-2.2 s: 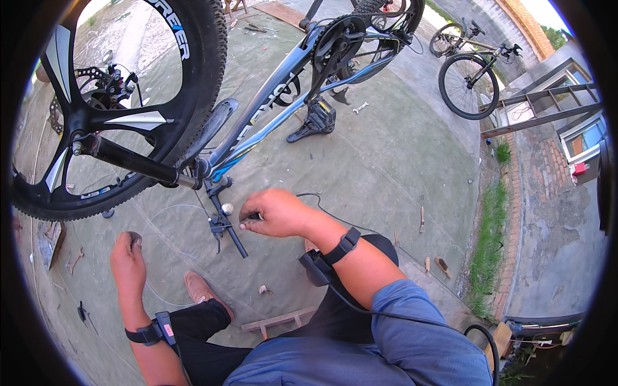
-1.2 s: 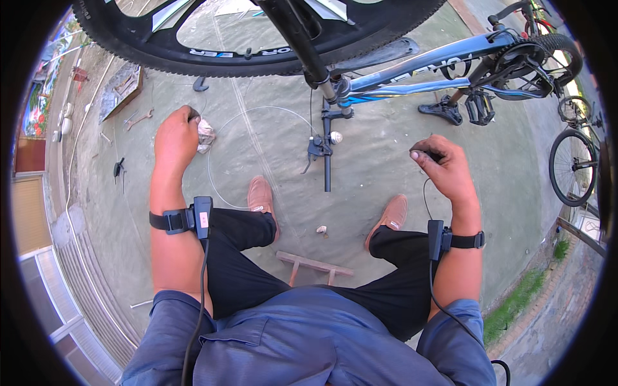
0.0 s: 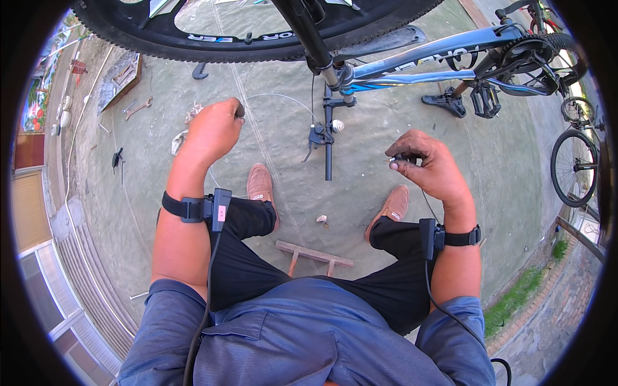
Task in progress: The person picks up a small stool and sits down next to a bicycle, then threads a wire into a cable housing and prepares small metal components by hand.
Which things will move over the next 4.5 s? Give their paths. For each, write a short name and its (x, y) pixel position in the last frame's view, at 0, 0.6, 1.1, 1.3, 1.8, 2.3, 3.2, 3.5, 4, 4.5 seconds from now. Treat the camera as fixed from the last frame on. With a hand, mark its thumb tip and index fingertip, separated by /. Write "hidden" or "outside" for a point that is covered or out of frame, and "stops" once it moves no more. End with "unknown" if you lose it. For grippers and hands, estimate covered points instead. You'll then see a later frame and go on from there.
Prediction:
black cable housing: (425, 196) (424, 195) (422, 193) (421, 192) (421, 194) (370, 174) (369, 171) (368, 168) (365, 170) (356, 160)
left hand: (238, 120)/(235, 116) (225, 129)/(225, 125) (222, 132)/(227, 127) (235, 136)/(239, 131) (262, 152)/(268, 147) (352, 191)/(346, 183) (347, 180)/(351, 179) (344, 175)/(348, 175) (349, 185)/(344, 166) (349, 169)/(346, 160)
right hand: (394, 169)/(390, 154) (392, 165)/(389, 153) (394, 161)/(390, 150) (394, 160)/(390, 146) (389, 159)/(390, 145) (356, 184)/(360, 170) (361, 183)/(365, 167) (366, 183)/(363, 162) (358, 179)/(354, 164) (367, 162)/(362, 152)

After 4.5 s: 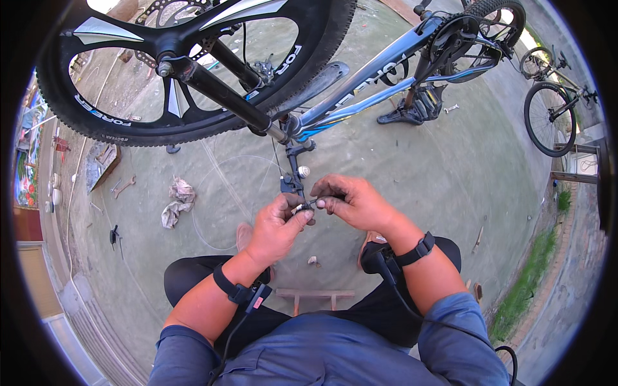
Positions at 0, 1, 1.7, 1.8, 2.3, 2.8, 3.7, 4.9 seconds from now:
black cable housing: (312, 204) (309, 191) (314, 191) (313, 191) (317, 190) (320, 178) (305, 193) (223, 214)
left hand: (308, 214)/(305, 206) (306, 197)/(304, 188) (306, 200)/(299, 190) (307, 201)/(300, 190) (304, 198)/(303, 192) (279, 187)/(286, 187) (270, 209)/(272, 202) (283, 211)/(285, 201)
right hand: (321, 203)/(314, 196) (318, 194)/(315, 191) (321, 194)/(322, 189) (321, 194)/(322, 190) (322, 195)/(316, 184) (333, 183)/(331, 173) (334, 190)/(329, 185) (320, 202)/(317, 193)

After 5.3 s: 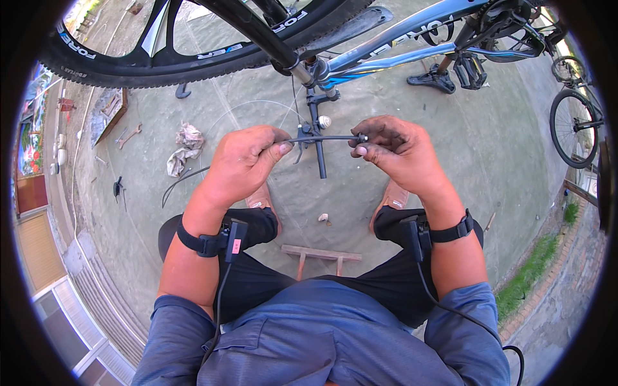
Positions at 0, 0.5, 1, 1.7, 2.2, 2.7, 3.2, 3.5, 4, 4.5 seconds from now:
black cable housing: (207, 169) (214, 180) (230, 187) (200, 189) (194, 193) (190, 194) (186, 196) (185, 195) (181, 199) (181, 200)
small black metal cable fitting: (360, 140) (358, 143) (331, 162) (328, 156) (335, 150) (368, 111) (350, 127) (348, 130) (343, 134) (340, 136)
left hand: (285, 148)/(285, 143) (292, 154)/(296, 152) (316, 160)/(330, 150) (315, 162)/(325, 157) (323, 163)/(324, 153) (315, 158)/(318, 155) (313, 149)/(315, 146) (318, 151)/(317, 149) (317, 153)/(315, 151) (319, 156)/(316, 150)
right hand: (360, 151)/(354, 130) (356, 160)/(349, 129) (330, 181)/(324, 150) (331, 171)/(323, 146) (340, 157)/(332, 143) (377, 112)/(360, 109) (357, 132)/(342, 118) (353, 135)/(340, 122) (347, 140)/(341, 129) (345, 141)/(339, 132)

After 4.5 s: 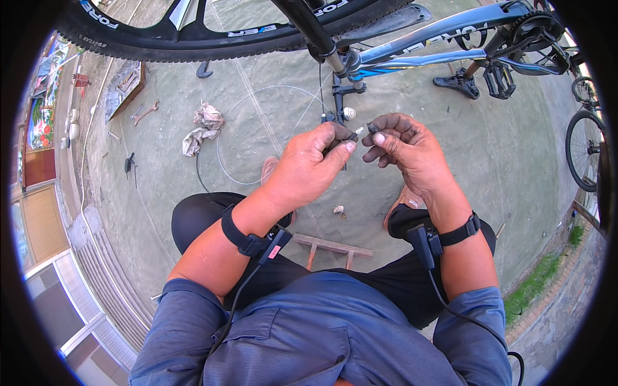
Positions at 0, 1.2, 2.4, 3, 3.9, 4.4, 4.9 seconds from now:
black cable housing: (201, 180) (197, 182) (260, 157) (391, 81) (364, 153) (374, 121) (411, 77)
left hand: (350, 148)/(347, 141) (354, 151)/(347, 147) (347, 146)/(338, 138) (245, 106)/(240, 102) (327, 145)/(319, 139) (330, 138)/(325, 128) (299, 109)/(305, 96)
right hand: (378, 135)/(372, 125) (379, 138)/(376, 122) (469, 97)/(461, 87) (558, 146)/(554, 146) (483, 109)/(488, 99) (412, 134)/(413, 128) (447, 116)/(450, 112)

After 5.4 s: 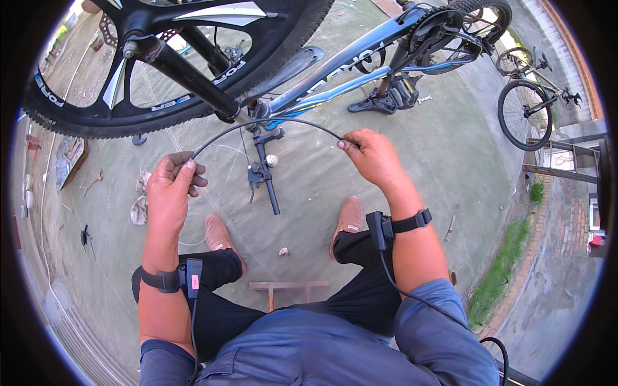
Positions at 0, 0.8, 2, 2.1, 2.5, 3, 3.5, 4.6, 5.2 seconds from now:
left hand: (190, 161)/(193, 156) (184, 158)/(193, 171) (189, 164)/(187, 160) (188, 163)/(187, 161) (182, 160)/(181, 160) (180, 159)/(181, 162) (179, 159)/(182, 165) (184, 162)/(188, 163) (185, 161)/(190, 163)
right hand: (340, 145)/(343, 143) (336, 146)/(341, 144) (327, 148)/(331, 149) (327, 148)/(331, 148) (325, 149)/(329, 147) (324, 150)/(328, 149) (324, 149)/(327, 148) (330, 144)/(332, 144) (330, 145)/(334, 144)

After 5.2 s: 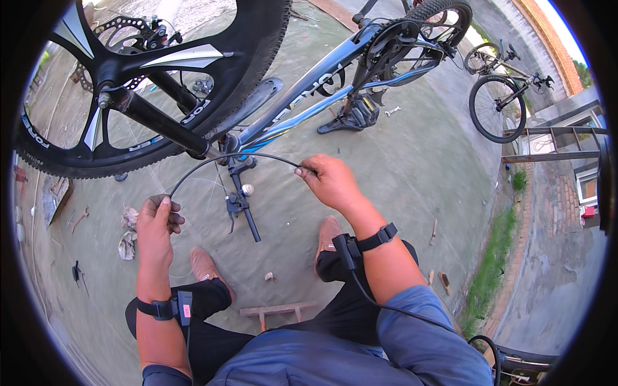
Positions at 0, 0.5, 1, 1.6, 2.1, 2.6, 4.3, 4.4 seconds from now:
black cable housing: (268, 156) (250, 165) (265, 179) (267, 203) (274, 212) (277, 221) stops
right hand: (299, 171)/(303, 169) (300, 185)/(302, 180) (305, 183)/(306, 178) (305, 196)/(306, 190) (308, 200)/(307, 194) (310, 205)/(308, 199) (309, 203)/(306, 195) (309, 202)/(305, 194)

